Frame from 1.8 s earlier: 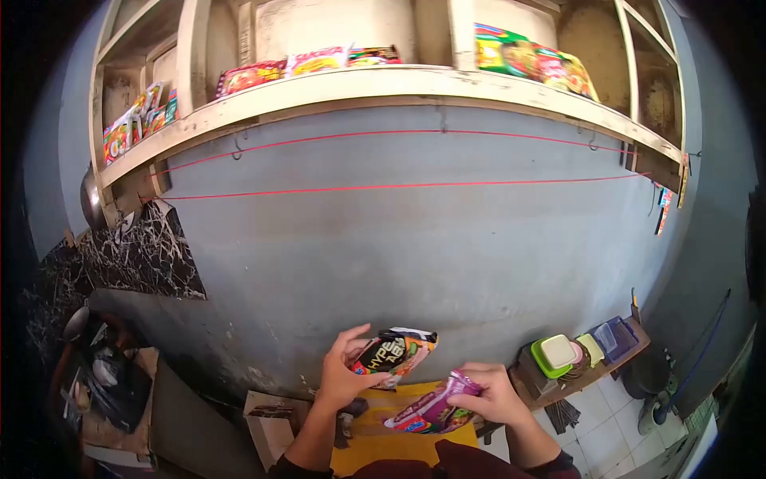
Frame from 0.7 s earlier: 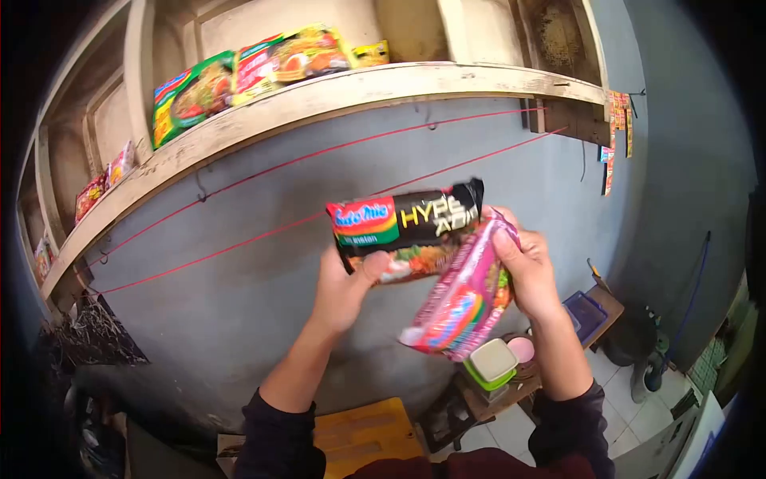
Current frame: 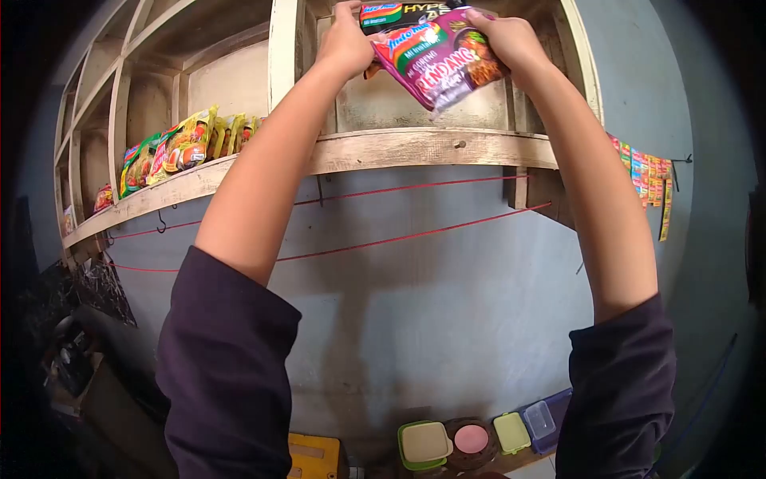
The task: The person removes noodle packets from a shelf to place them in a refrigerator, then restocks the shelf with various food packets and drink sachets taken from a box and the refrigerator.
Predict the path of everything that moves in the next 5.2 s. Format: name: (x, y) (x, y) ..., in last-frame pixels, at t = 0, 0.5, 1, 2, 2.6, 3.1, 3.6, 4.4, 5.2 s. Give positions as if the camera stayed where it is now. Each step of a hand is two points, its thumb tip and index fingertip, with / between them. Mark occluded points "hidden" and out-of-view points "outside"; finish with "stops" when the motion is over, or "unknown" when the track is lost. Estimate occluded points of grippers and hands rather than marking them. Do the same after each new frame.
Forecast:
black Indomie Hype noodle packet: (401, 17) (366, 62) (365, 98) (373, 115) (379, 114) (380, 129) (376, 123) hidden hidden
purple Indomie Rendang noodle packet: (440, 60) (394, 83) (440, 67) (416, 111) (416, 110) (404, 110) (411, 112) hidden hidden
left hand: (379, 28)/(357, 9) (343, 114)/(350, 56) (325, 115)/(352, 67) (347, 123)/(365, 80) (356, 138)/(356, 134) (373, 141)/(362, 129) (375, 95)/(375, 79) (242, 478)/(227, 471) unknown
right hand: (465, 12)/(469, 30) (389, 50)/(402, 68) (426, 32)/(451, 36) (447, 100)/(447, 104) (438, 92)/(448, 85) (440, 133)/(409, 89) (425, 80)/(421, 37) outside (119, 465)/(111, 454)

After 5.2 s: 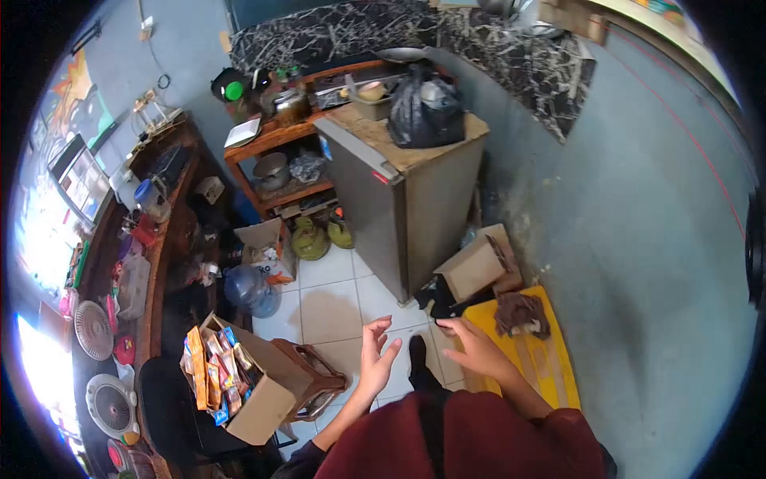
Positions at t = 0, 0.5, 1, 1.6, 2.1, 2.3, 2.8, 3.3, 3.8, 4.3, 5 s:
purple Indomie Rendang noodle packet: hidden hidden hidden hidden hidden (418, 215) (418, 215) (418, 215) (418, 215) (412, 217) (364, 212)
white and yellow Sakura noodle packet: hidden hidden hidden hidden hidden hidden hidden hidden (407, 190) (407, 192) (359, 206)
gray refrigerator door: (365, 210) (365, 210) (365, 210) (399, 223) (389, 240) (381, 275) (385, 345) (406, 379) stops
left hand: (399, 341)/(387, 324) (336, 209)/(326, 202) (326, 125)/(327, 119) (324, 126)/(329, 119) (297, 146)/(300, 143) (276, 174)/(282, 174) (274, 203)/(283, 209) (325, 196)/(336, 197) (402, 207)/(408, 200) (402, 197)/(403, 192) (353, 198)/(357, 203)
right hand: (445, 349)/(442, 320) (360, 209)/(351, 192) (320, 143)/(317, 134) (329, 126)/(333, 124) (297, 146)/(300, 144) (280, 171)/(286, 165) (277, 235)/(286, 233) (322, 218)/(329, 214) (416, 246)/(421, 248) (421, 237)/(427, 240) (371, 236)/(373, 236)

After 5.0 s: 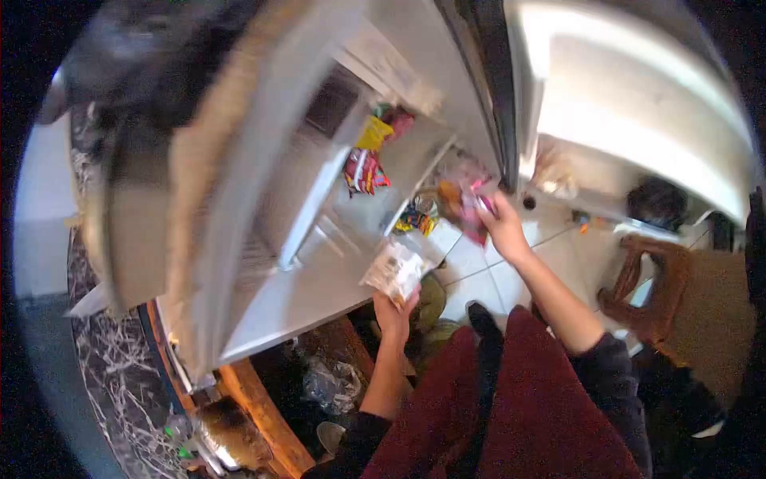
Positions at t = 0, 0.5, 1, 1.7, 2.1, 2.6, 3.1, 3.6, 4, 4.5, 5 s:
white and yellow Sakura noodle packet: (400, 268) (348, 448) (244, 385) (161, 455) (120, 472) hidden hidden hidden hidden hidden hidden
gray refrigerator door: (628, 132) (640, 108) (650, 206) (351, 274) (320, 228) stops
left hand: (385, 284)/(393, 274) (267, 431)/(300, 407) (220, 406)/(233, 364) outside/(164, 435) unknown

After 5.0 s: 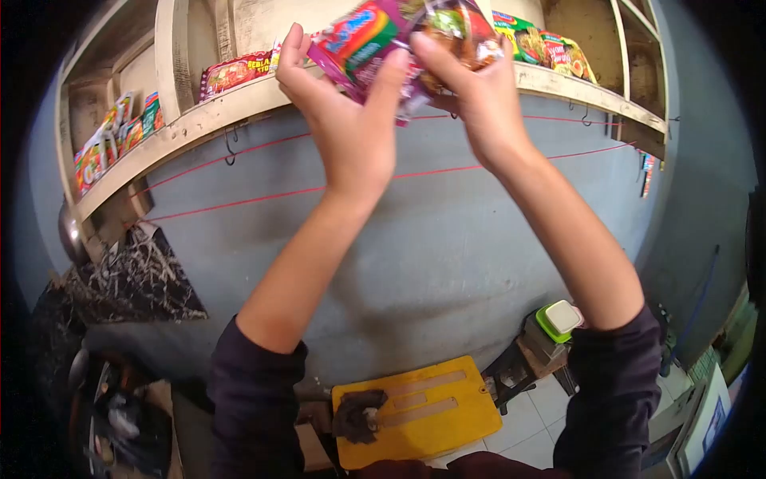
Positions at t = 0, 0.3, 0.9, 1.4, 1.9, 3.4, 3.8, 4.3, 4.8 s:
purple Indomie Rendang noodle packet: (401, 46) (622, 144) (665, 215) (661, 86) (619, 80) hidden hidden hidden hidden
left hand: (402, 55)/(314, 28) (613, 145)/(569, 90) (663, 205)/(657, 192) (654, 69)/(649, 58) (608, 67)/(602, 68) (622, 356)/(611, 361) (630, 465)/(617, 478) unknown
right hand: (422, 33)/(427, 31) (659, 171)/(644, 169) (677, 230)/(663, 222) (664, 98)/(662, 89) (629, 87)/(628, 74) (619, 304)/(604, 301) (624, 430)/(606, 441) unknown

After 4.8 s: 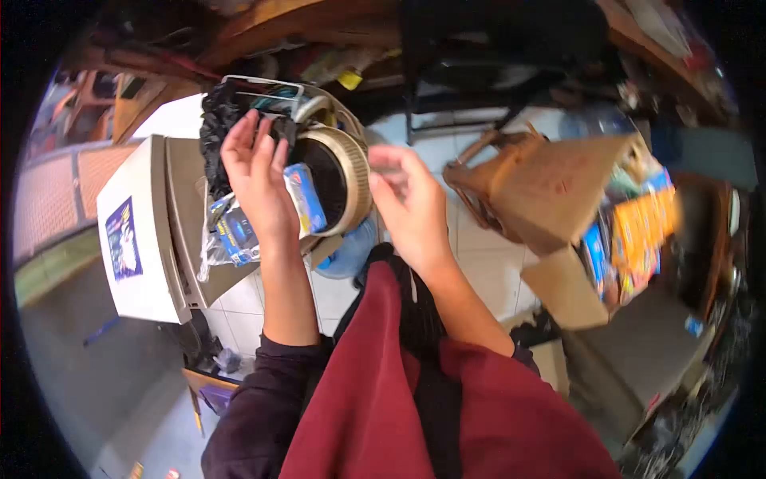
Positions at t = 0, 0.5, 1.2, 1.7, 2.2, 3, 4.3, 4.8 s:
black scissors: hidden (178, 52) (233, 121) (489, 352) (582, 400) (702, 284) (722, 183) (724, 185)
left hand: (265, 136)/(246, 118) (170, 32)/(175, 38) (288, 118)/(316, 113) (472, 340)/(472, 329) (576, 397)/(576, 394) (697, 304)/(699, 295) unknown
right hand: (371, 184)/(372, 158) (270, 94)/(270, 81) (362, 102)/(355, 86) (489, 374)/(495, 362) (578, 412)/(584, 409) (695, 287)/(697, 283) (723, 180)/(718, 179) (725, 180)/(721, 181)

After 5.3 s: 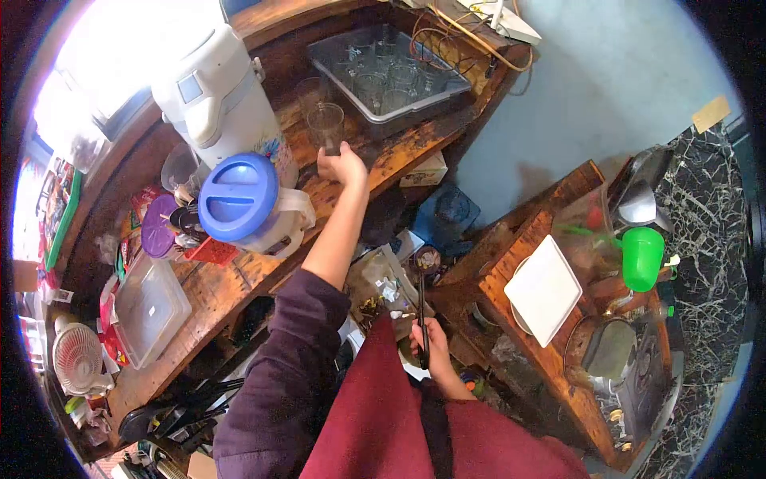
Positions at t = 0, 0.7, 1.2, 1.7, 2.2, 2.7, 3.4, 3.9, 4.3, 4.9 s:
black scissors: (423, 321) (407, 82) (403, 71) (401, 73) (401, 71) (411, 71) (448, 441) outside outside outside
clear glass mug: (326, 127) (329, 111) (329, 111) (329, 111) (329, 111) hidden hidden hidden hidden hidden
clear glass mug: (312, 96) hidden hidden hidden (313, 57) (352, 58) (436, 389) outside outside outside
left hand: (339, 143)/(321, 151) (326, 57)/(322, 49) (323, 71)/(317, 63) (323, 68)/(314, 61) (312, 43)/(301, 47) (345, 44)/(354, 38) (445, 386)/(426, 393) outside outside outside
right hand: (412, 326)/(414, 323) (403, 87)/(415, 78) (400, 82)/(411, 70) (397, 84)/(410, 70) (398, 83)/(408, 70) (404, 78)/(416, 67) (441, 442)/(444, 443) outside outside outside

